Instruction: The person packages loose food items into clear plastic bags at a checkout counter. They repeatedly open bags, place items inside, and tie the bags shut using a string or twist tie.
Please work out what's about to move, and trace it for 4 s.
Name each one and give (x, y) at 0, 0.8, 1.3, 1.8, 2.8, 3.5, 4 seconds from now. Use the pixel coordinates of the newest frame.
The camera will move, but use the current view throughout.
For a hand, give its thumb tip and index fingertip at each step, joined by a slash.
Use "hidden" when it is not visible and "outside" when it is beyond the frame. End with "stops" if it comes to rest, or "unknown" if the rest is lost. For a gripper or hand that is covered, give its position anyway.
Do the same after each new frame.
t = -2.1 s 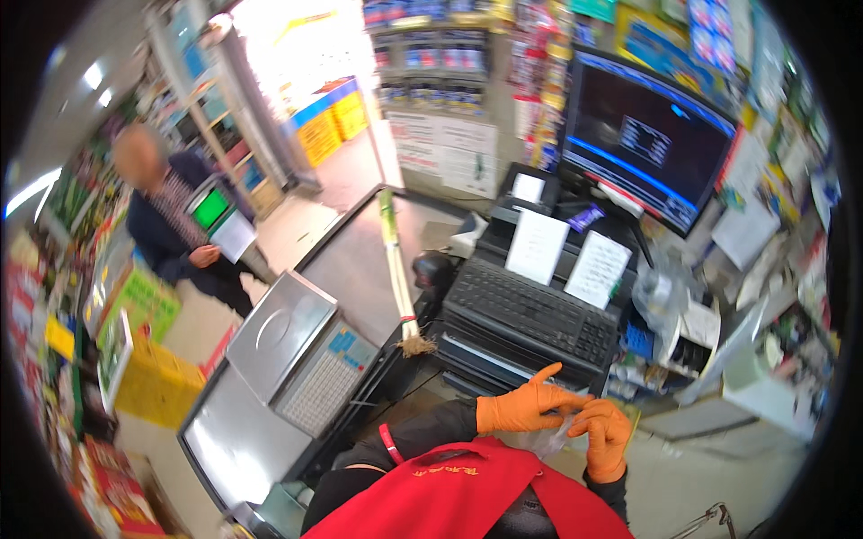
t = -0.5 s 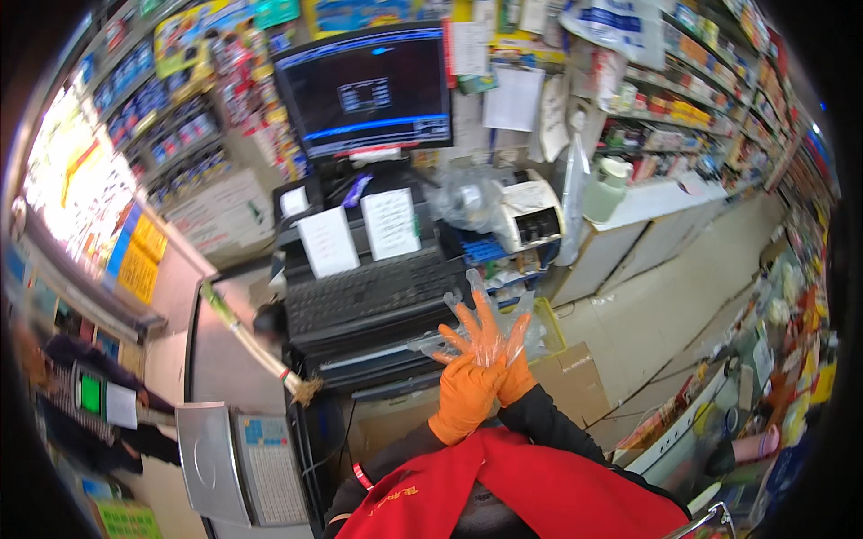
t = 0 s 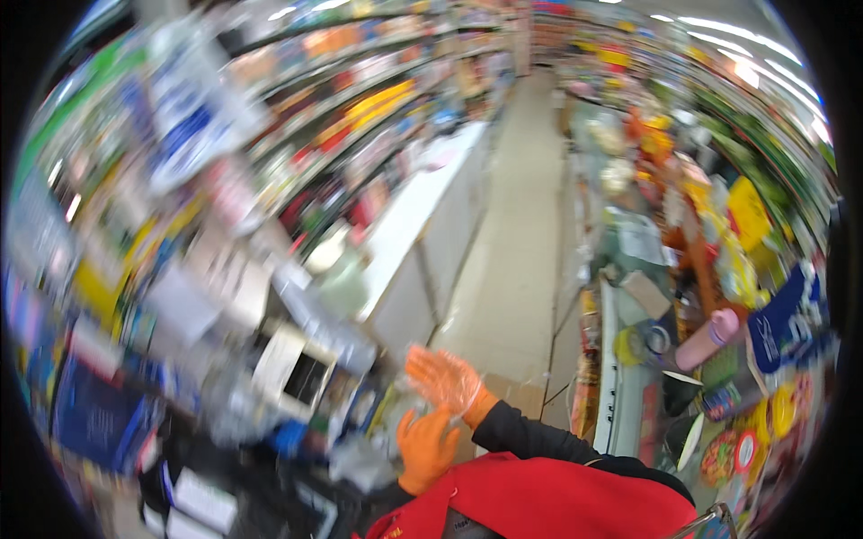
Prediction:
white steamed bun: hidden hidden hidden hidden (633, 128) (633, 99) (622, 104)
clear disposable plastic glove: (442, 379) (536, 220) (624, 150) (637, 163) (640, 125) (640, 94) (632, 105)
left hand: (453, 428)/(447, 411) (478, 228)/(481, 217) (519, 169)/(522, 164) (554, 150)/(557, 148) (616, 127)/(619, 116) (615, 124)/(622, 119) (612, 120)/(623, 120)
right hand: (446, 348)/(414, 351) (523, 213)/(522, 211) (617, 141)/(619, 145) (625, 160)/(632, 164) (631, 125)/(634, 130) (634, 98)/(636, 99) (623, 104)/(625, 105)

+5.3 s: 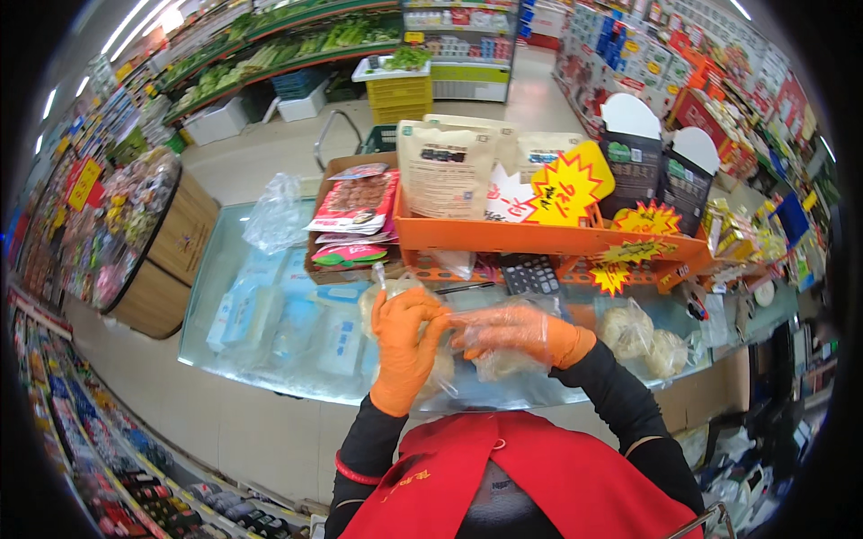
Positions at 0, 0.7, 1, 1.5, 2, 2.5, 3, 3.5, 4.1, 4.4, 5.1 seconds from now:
clear plastic bag of steamed buns: (510, 361) (510, 361) (510, 361) (510, 361) (510, 361) (510, 361) (510, 361) (505, 343) (526, 351) (516, 345) (523, 349)
clear disposable plastic glove: (502, 333) (638, 398) (708, 416) (754, 421) (739, 451) hidden hidden hidden hidden hidden hidden
left hand: (443, 321)/(437, 312) (621, 394)/(624, 388) (693, 405)/(697, 402) (747, 406)/(744, 412) (747, 382)/(743, 369) (733, 380)/(724, 369) (640, 470)/(625, 465) (503, 371)/(476, 363) (508, 317)/(517, 333) (483, 308)/(475, 314) (533, 357)/(536, 337)
right hand: (484, 332)/(454, 323) (632, 394)/(634, 384) (705, 451)/(708, 427) (764, 443)/(757, 435) (742, 453)/(738, 457) (737, 379)/(737, 379) (699, 440)/(695, 445) (511, 320)/(493, 309) (517, 331)/(515, 342) (548, 380)/(547, 380) (550, 350)/(521, 312)

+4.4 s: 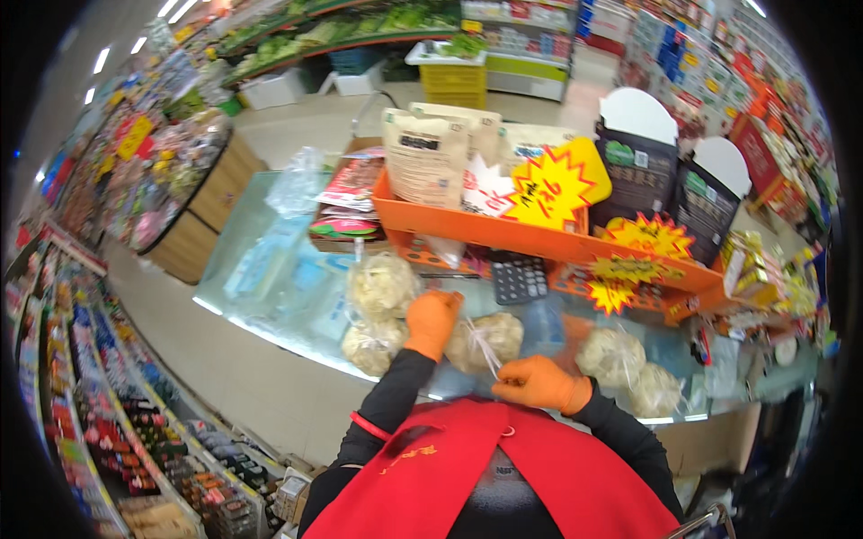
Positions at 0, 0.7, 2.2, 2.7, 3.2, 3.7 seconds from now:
clear plastic bag of steamed buns: (485, 342) (484, 346) (490, 370) (491, 369) (507, 355) (509, 348)
left hand: (462, 299)/(455, 304) (490, 357)/(501, 338) (475, 343)/(471, 327) (452, 342)/(457, 349) (355, 282)/(345, 275) (358, 270)/(371, 278)
right hand: (501, 384)/(503, 384) (501, 352)/(485, 308) (522, 400)/(522, 398) (525, 399)/(526, 399) (529, 348)/(525, 336) (391, 282)/(380, 246)

